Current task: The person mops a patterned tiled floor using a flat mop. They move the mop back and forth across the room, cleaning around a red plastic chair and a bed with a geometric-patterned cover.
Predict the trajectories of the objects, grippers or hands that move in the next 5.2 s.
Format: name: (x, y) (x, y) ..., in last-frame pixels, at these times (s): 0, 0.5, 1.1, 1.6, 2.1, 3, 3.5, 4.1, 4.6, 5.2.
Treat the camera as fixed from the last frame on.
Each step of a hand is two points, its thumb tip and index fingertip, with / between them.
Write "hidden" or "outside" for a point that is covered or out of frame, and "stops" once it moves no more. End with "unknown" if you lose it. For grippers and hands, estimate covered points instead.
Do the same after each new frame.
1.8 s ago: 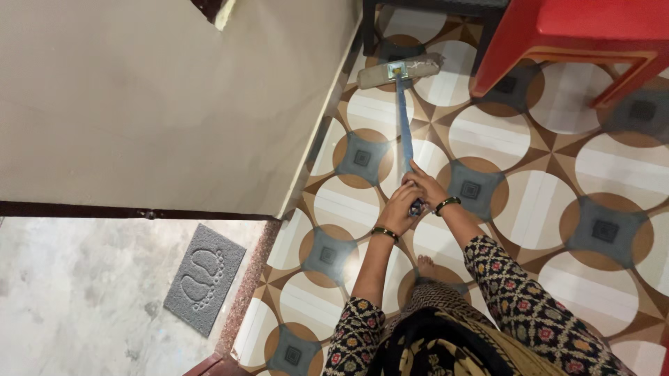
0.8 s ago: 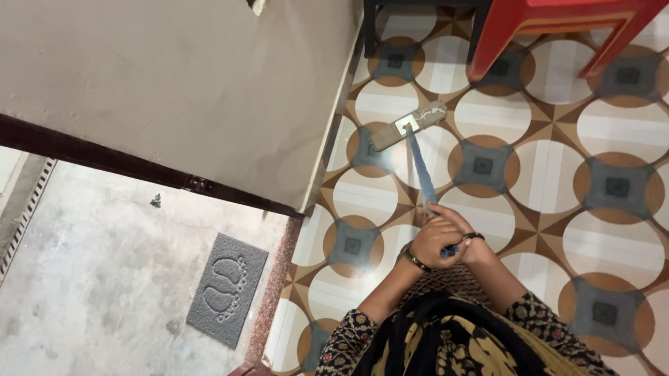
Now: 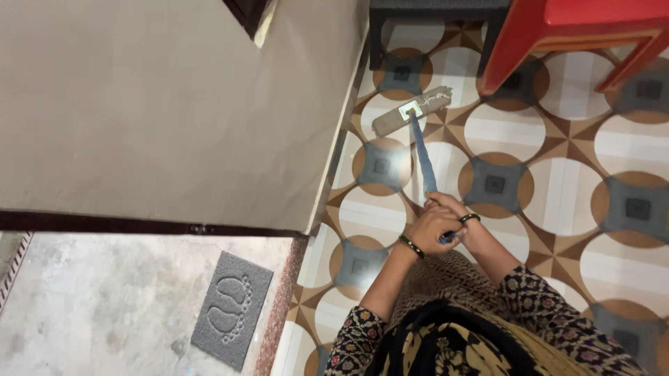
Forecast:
flat mop with blue handle: (416, 129) (425, 94) (410, 126) (371, 185) (368, 173) (380, 98) (382, 138) (388, 194) (385, 177) (406, 101)
left hand: (460, 235)/(454, 234) (458, 212)/(457, 208) (445, 242)/(441, 241) (398, 293)/(391, 291) (383, 279)/(371, 281) (421, 218)/(418, 216) (418, 257)/(414, 256) (422, 335)/(418, 332) (414, 309)/(406, 311) (423, 212)/(418, 212)
right hand: (419, 191)/(425, 203) (425, 168)/(429, 176) (412, 191)/(416, 208) (380, 243)/(380, 250) (366, 231)/(371, 241) (392, 175)/(398, 184) (392, 204)/(398, 214) (401, 264)/(405, 272) (394, 246)/(399, 257) (401, 172)/(406, 181)

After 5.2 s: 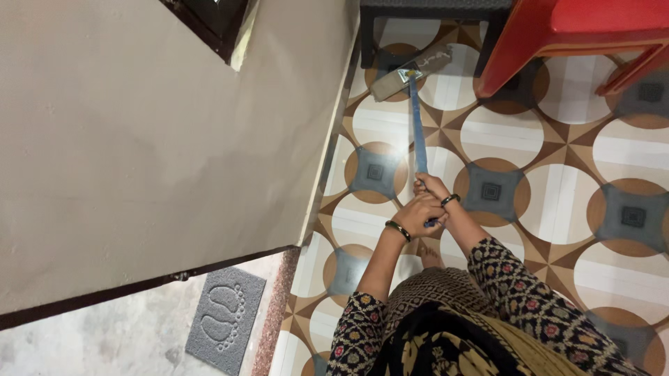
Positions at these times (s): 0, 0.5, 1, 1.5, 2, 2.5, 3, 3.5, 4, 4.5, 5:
flat mop with blue handle: (414, 94) (397, 113) (332, 189) (322, 197) (330, 183) (342, 158) (348, 189) (360, 249) (402, 210) (440, 165) (430, 177)
left hand: (443, 218)/(436, 219) (436, 240)/(434, 237) (363, 319)/(361, 316) (343, 329)/(339, 328) (356, 307)/(346, 308) (381, 285)/(380, 282) (392, 323)/(388, 318) outside outside (431, 310)/(432, 305) (438, 330)/(438, 324)
right hand: (411, 170)/(418, 181) (406, 184)/(410, 196) (353, 250)/(358, 264) (343, 257)/(350, 267) (344, 245)/(354, 258) (359, 223)/(363, 234) (363, 254)/(372, 268) (375, 321)/(383, 337) (404, 295)/(410, 317) (425, 234)/(427, 252) (429, 255)/(432, 272)

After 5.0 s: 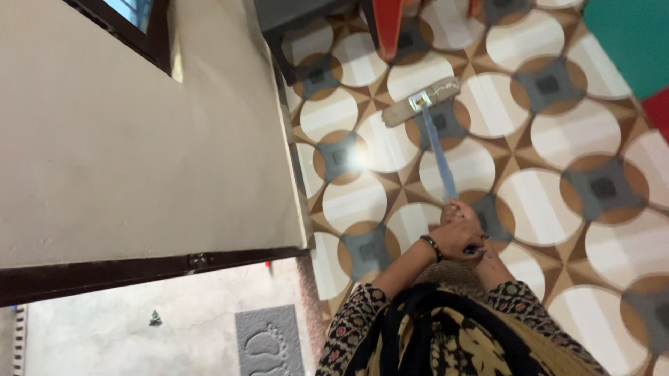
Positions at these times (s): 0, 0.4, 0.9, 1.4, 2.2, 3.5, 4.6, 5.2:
flat mop with blue handle: (429, 121) (453, 185) (483, 216) (516, 176) (521, 183) (579, 216) (544, 267) (554, 276)
left hand: (480, 255)/(478, 251) (495, 354)/(494, 345) outside (503, 323)/(503, 319) (522, 344)/(526, 340) (487, 311)/(487, 309) (464, 360)/(463, 355) outside
right hand: (449, 194)/(457, 208) (465, 265)/(475, 282) (475, 305)/(479, 323) (483, 253)/(483, 268) (514, 271)/(512, 283) (504, 257)/(498, 268) (487, 315)/(474, 313) (494, 331)/(483, 340)

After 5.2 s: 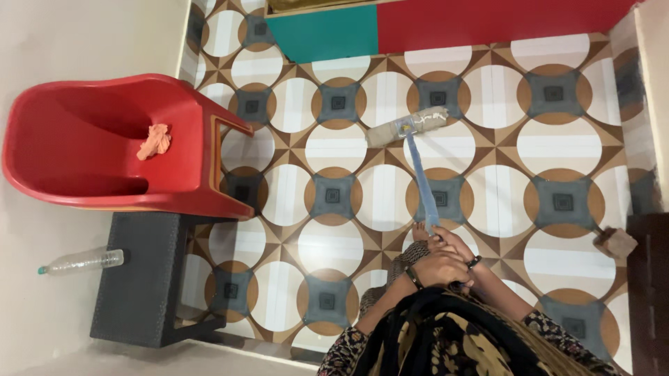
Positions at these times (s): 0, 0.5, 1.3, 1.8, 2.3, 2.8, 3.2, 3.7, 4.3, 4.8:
flat mop with blue handle: (413, 147) (416, 154) (424, 84) (440, 64) (469, 49) (511, 41) (509, 51) (504, 60) (510, 54) (560, 48)
left hand: (456, 286)/(457, 283) (465, 299)/(463, 295) (410, 212)/(412, 209) (402, 196)/(404, 191) (410, 181)/(409, 177) (425, 122)/(438, 115) (420, 103)/(439, 107) (417, 95)/(429, 89) (424, 92)/(426, 90) (463, 74)/(454, 73)
right hand: (431, 222)/(433, 236) (429, 233)/(436, 246) (406, 159)/(405, 169) (409, 140)/(410, 150) (417, 124)/(415, 137) (436, 80)/(429, 89) (422, 94)/(440, 82) (403, 88)/(419, 75) (398, 89)/(410, 79) (441, 67)/(458, 57)

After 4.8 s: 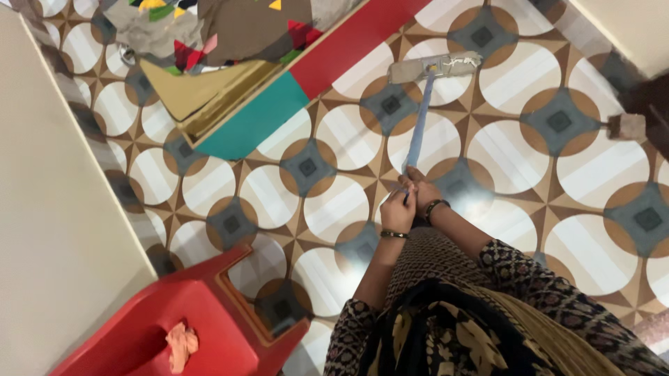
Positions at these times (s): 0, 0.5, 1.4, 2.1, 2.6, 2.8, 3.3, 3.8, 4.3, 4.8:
flat mop with blue handle: (428, 89) (466, 48) (440, 149) (454, 188) (492, 159) (503, 139) (495, 126) (450, 151) (433, 144) (482, 102)
left hand: (413, 187)/(409, 193) (426, 129)/(421, 135) (397, 240)/(394, 219) (424, 264)/(429, 239) (474, 236)/(487, 214) (483, 221)/(496, 202) (463, 231)/(470, 215) (409, 254)/(420, 227) (402, 274)/(410, 256) (428, 236)/(433, 221)
right hand: (403, 195)/(400, 176) (418, 138)/(418, 125) (394, 225)/(400, 204) (422, 255)/(428, 238) (454, 225)/(464, 212) (462, 208)/(470, 195) (443, 219)/(448, 201) (402, 228)/(413, 218) (402, 240)/(408, 223) (415, 212)/(420, 200)

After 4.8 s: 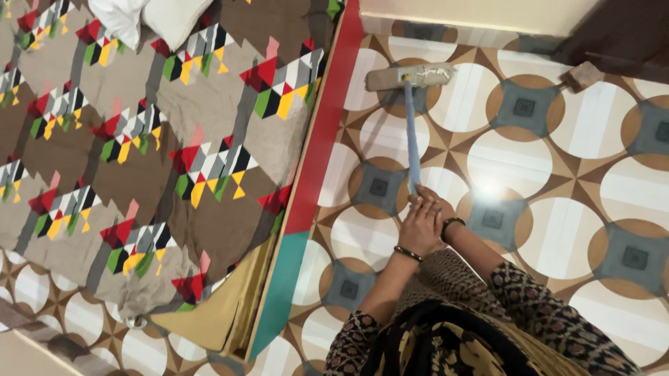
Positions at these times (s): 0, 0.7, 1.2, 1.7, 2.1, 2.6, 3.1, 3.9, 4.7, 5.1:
flat mop with blue handle: (409, 97) (405, 85) (392, 141) (377, 150) (390, 121) (403, 73) (405, 125) (359, 233) (412, 115) (406, 100)
left hand: (440, 220)/(435, 206) (440, 187)/(434, 179) (403, 259)/(400, 250) (385, 269)/(384, 257) (391, 238)/(390, 228) (396, 183)/(397, 173) (396, 239)/(398, 230) (295, 337)/(303, 328) (343, 200)/(349, 191) (344, 182)/(349, 174)
right hand: (415, 210)/(412, 199) (411, 185)/(415, 182) (386, 248)/(384, 236) (374, 250)/(373, 236) (372, 225)/(374, 213) (383, 177)/(386, 170) (386, 231)/(389, 222) (314, 312)/(317, 296) (351, 196)/(353, 184) (357, 180)/(362, 170)

